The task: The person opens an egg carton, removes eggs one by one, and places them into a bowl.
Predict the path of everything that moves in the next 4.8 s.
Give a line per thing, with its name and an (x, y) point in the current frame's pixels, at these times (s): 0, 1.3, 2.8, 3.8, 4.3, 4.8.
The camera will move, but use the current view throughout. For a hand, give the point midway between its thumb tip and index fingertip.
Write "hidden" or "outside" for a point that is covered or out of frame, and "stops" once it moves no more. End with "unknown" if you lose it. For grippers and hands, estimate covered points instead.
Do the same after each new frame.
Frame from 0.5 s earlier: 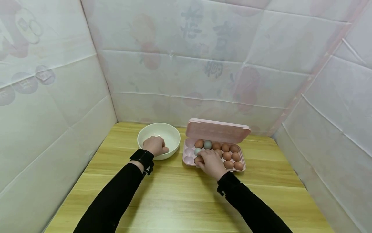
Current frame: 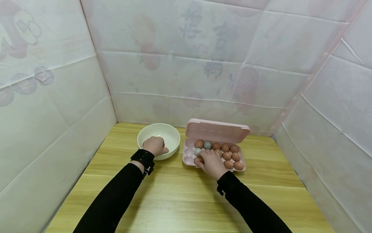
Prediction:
brown egg: (198, 161) (198, 160) (193, 159) (192, 160) (190, 160) (174, 149)
left hand: (158, 151) (178, 158) (191, 163) (191, 163) (187, 163) (172, 151)

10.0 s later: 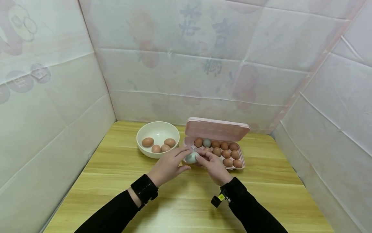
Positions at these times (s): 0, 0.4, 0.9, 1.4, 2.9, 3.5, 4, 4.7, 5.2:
pale blue-green egg: (192, 157) (191, 161) (191, 162) (191, 162) (162, 138) (161, 141) (161, 142) (161, 143) hidden
left hand: (188, 162) (190, 164) (192, 165) (191, 165) (160, 138) (158, 141) (159, 142) (157, 144) (163, 140)
right hand: (193, 156) (191, 158) (191, 160) (191, 161) (197, 148) (197, 141) (199, 143) (199, 146) (199, 150)

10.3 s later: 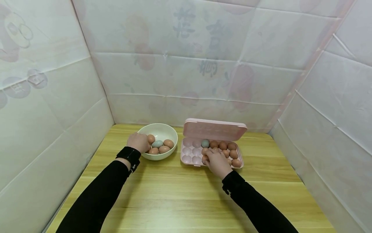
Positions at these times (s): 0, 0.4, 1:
left hand: (142, 147) (142, 147) (158, 145)

